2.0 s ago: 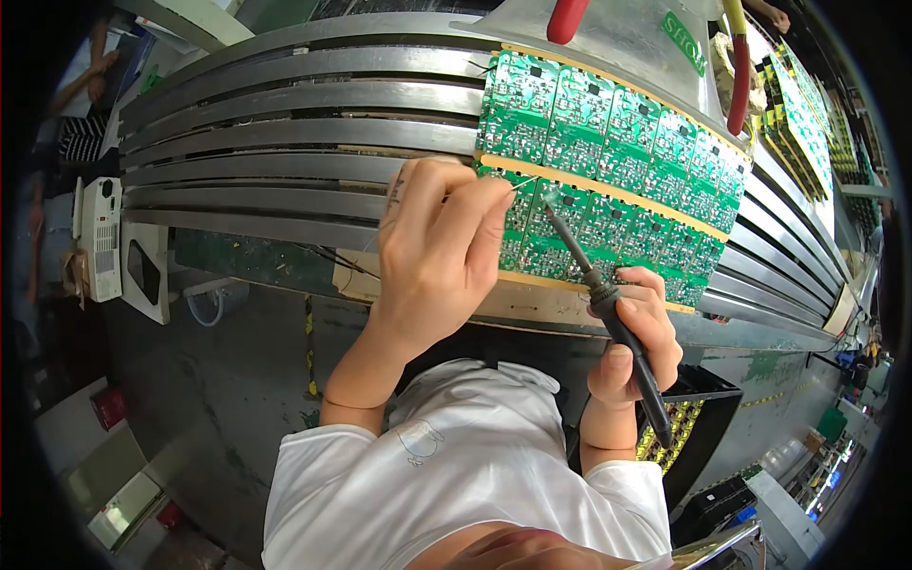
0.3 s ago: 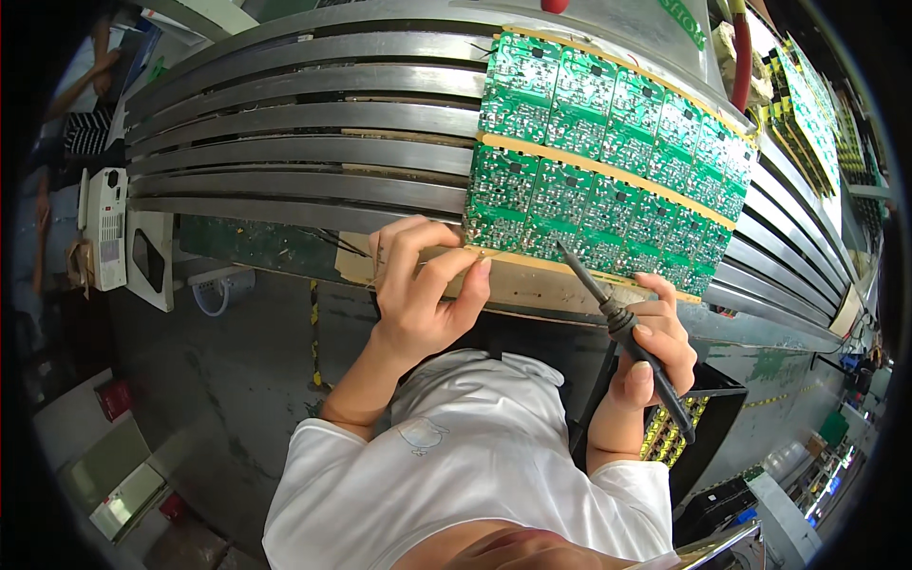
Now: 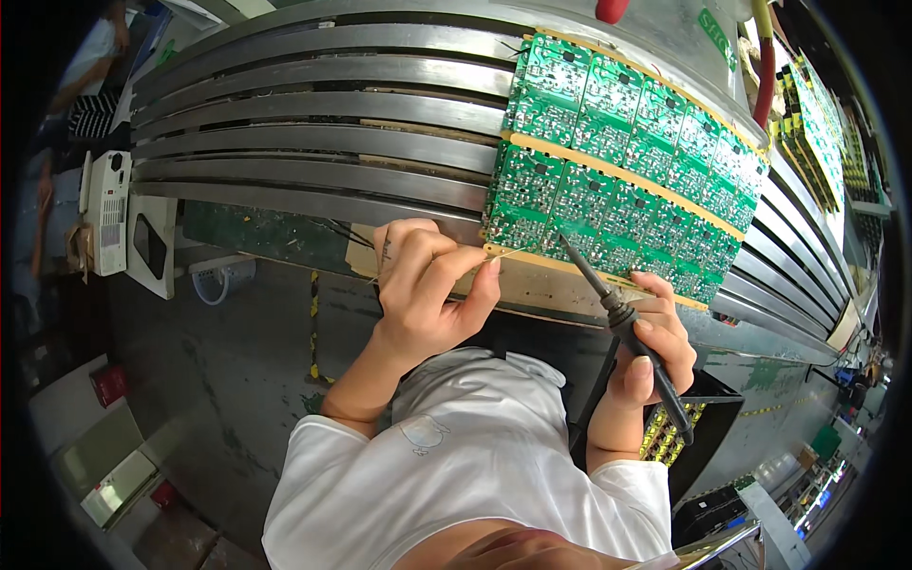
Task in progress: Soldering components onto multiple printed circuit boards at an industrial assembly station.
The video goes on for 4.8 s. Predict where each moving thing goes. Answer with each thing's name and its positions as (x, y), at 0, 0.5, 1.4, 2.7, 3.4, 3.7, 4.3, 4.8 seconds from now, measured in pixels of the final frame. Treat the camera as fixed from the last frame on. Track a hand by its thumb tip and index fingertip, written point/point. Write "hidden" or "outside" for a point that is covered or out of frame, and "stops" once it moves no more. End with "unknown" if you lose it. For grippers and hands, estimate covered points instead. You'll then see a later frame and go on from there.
black soldering iron: (621, 316) (623, 317) (666, 293) (641, 297) (620, 291) (620, 289) (646, 288) (657, 281)
thin solder wire: (499, 255) (518, 241) (549, 287) (518, 227) (525, 207) (534, 205) (551, 236) (512, 202)
left hand: (486, 261)/(486, 255) (504, 250)/(506, 246) (538, 284)/(532, 283) (505, 230)/(500, 227) (510, 213)/(511, 204) (512, 210)/(516, 201) (533, 240)/(532, 232) (487, 212)/(495, 203)
right hand: (634, 358)/(626, 333) (637, 357)/(630, 331) (680, 346)/(674, 310) (657, 346)/(649, 310) (630, 333)/(625, 304) (628, 335)/(625, 304) (658, 340)/(653, 301) (655, 321)/(664, 294)

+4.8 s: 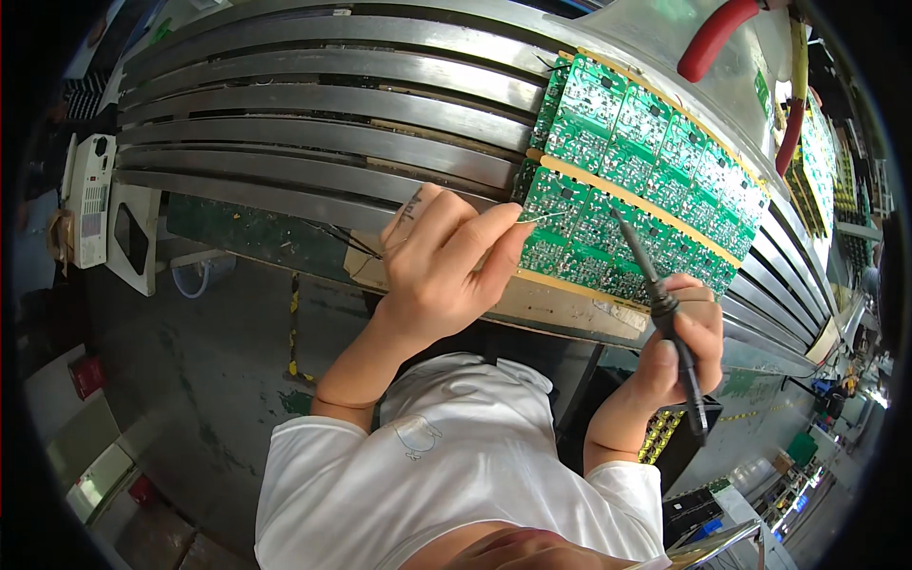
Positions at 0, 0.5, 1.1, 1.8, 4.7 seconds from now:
black soldering iron: (664, 308) (615, 310) (606, 310) (607, 321) (607, 321)
thin solder wire: (529, 221) (530, 223) (537, 218) (405, 229) (511, 199)
left hand: (500, 228)/(513, 222) (503, 229)/(516, 223) (512, 226)/(527, 220) (535, 216)/(540, 203) (553, 215)/(537, 207)
right hand: (660, 345)/(669, 319) (600, 337)/(603, 326) (589, 335)/(594, 328) (591, 340)/(590, 343) (593, 348)/(591, 347)

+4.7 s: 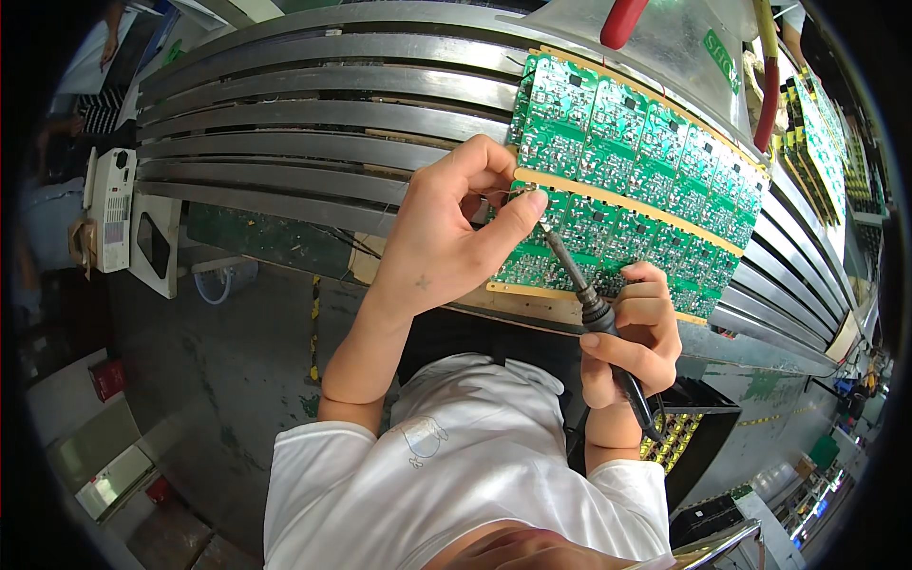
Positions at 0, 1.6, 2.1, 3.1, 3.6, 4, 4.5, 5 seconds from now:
black soldering iron: (597, 313) hidden (594, 320) (583, 311) (825, 211) (810, 265) (583, 316) (588, 314)
thin solder wire: (493, 195) (501, 200) (504, 195) (476, 160) (475, 204) (486, 170) (489, 156) (471, 155)
left hand: (535, 209)/(518, 201) (534, 211)/(516, 202) (532, 210)/(507, 200) (494, 179)/(488, 178) (461, 220)/(457, 224) (473, 177)/(465, 178) (473, 171)/(466, 173) (462, 167)/(462, 165)

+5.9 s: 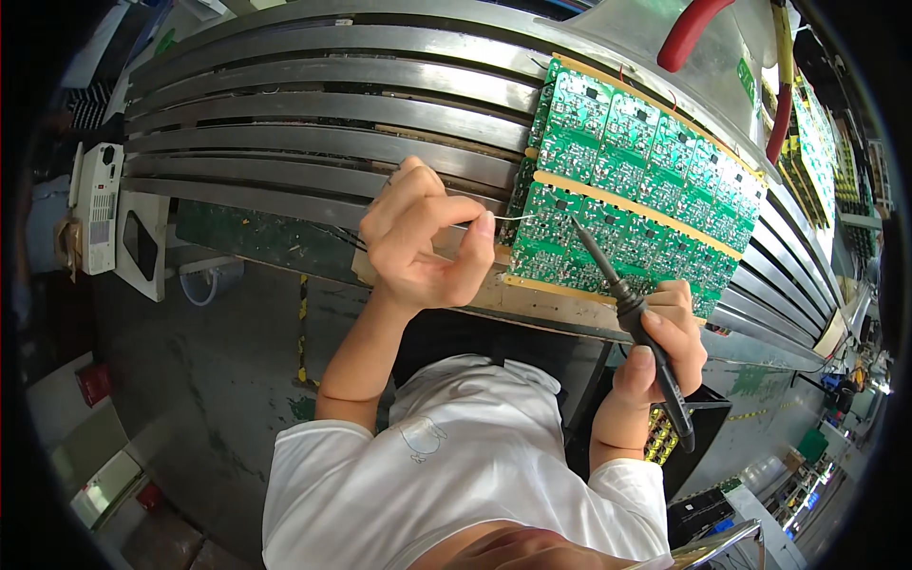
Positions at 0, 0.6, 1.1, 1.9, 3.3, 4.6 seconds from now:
black soldering iron: (633, 313) (608, 311) (792, 326) (779, 285) (688, 282) (646, 223)
thin solder wire: (500, 218) (502, 204) (496, 190) (514, 179) (548, 167) (546, 129)
left hand: (475, 216)/(479, 217) (481, 210)/(485, 210) (469, 197)/(471, 200) (493, 190)/(498, 182) (522, 164)/(528, 162) (517, 139)/(531, 131)
right hand: (631, 349)/(636, 324) (595, 334)/(600, 325) (787, 363)/(794, 336) (782, 314)/(790, 289) (695, 330)/(695, 289) (629, 263)/(649, 225)

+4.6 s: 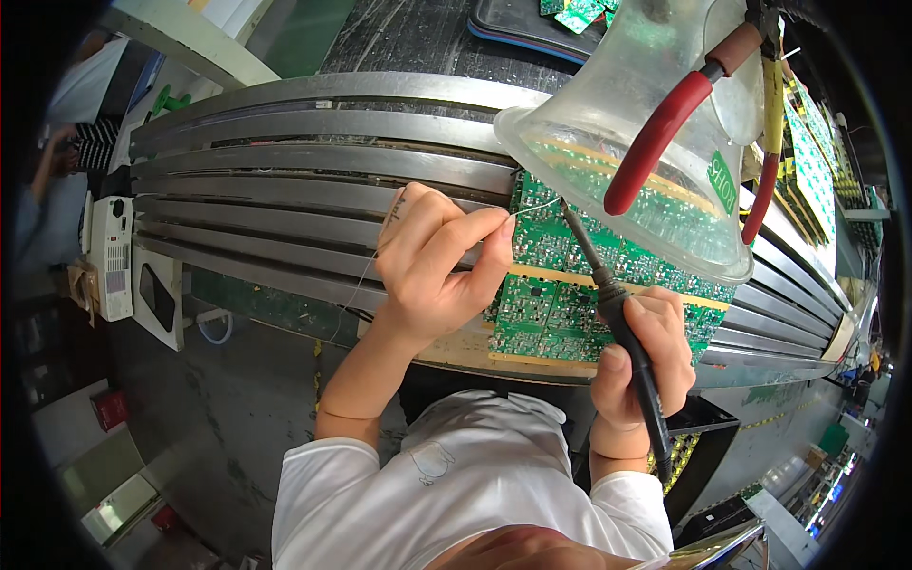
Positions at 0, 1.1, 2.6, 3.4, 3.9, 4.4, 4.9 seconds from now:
black soldering iron: (613, 304) (601, 304) (636, 310) (680, 321) (681, 321) (647, 341) (636, 345)
thin solder wire: (519, 212) (515, 209) (512, 221) (530, 230) (540, 244) (529, 264) (538, 264)
left hand: (493, 222)/(502, 219) (492, 222)/(506, 209) (490, 234)/(503, 232) (503, 236)/(518, 232) (515, 250)/(528, 247) (509, 268)/(516, 268) (515, 269)/(523, 269)
right hand: (594, 343)/(616, 305) (575, 342)/(604, 307) (631, 351)/(644, 314) (680, 374)/(689, 318) (687, 366)/(692, 316) (653, 380)/(650, 347) (636, 380)/(638, 351)

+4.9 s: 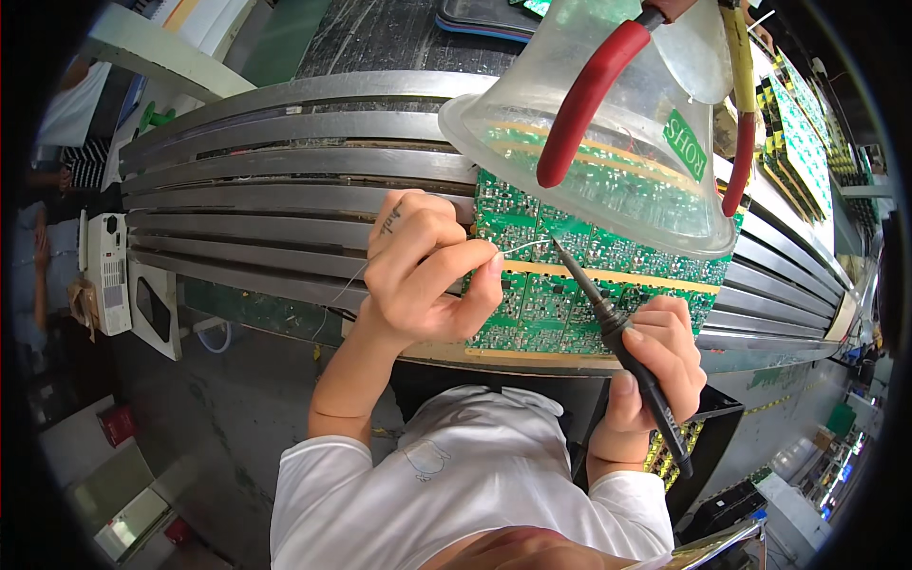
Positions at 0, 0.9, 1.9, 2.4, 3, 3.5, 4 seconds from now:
black soldering iron: (616, 332) (713, 335) (685, 358) (709, 325) (675, 324) (633, 334) (608, 317)
thin solder wire: (507, 252) (510, 245) (502, 222) (575, 275) (516, 265) (520, 242) (516, 213)
green circuit board panel stack: (603, 275) (602, 274) (597, 282) (594, 285) (551, 280) stops
left hand: (486, 259)/(491, 258) (488, 253)/(492, 248) (473, 244)/(482, 243) (555, 285)/(564, 280) (489, 270)/(490, 268) (486, 254)/(495, 253) (485, 219)/(494, 219)
right hand: (617, 370)/(619, 339) (706, 381)/(709, 339) (690, 399)/(692, 362) (719, 367)/(722, 326) (681, 372)/(685, 321) (631, 377)/(641, 349) (596, 352)/(590, 341)

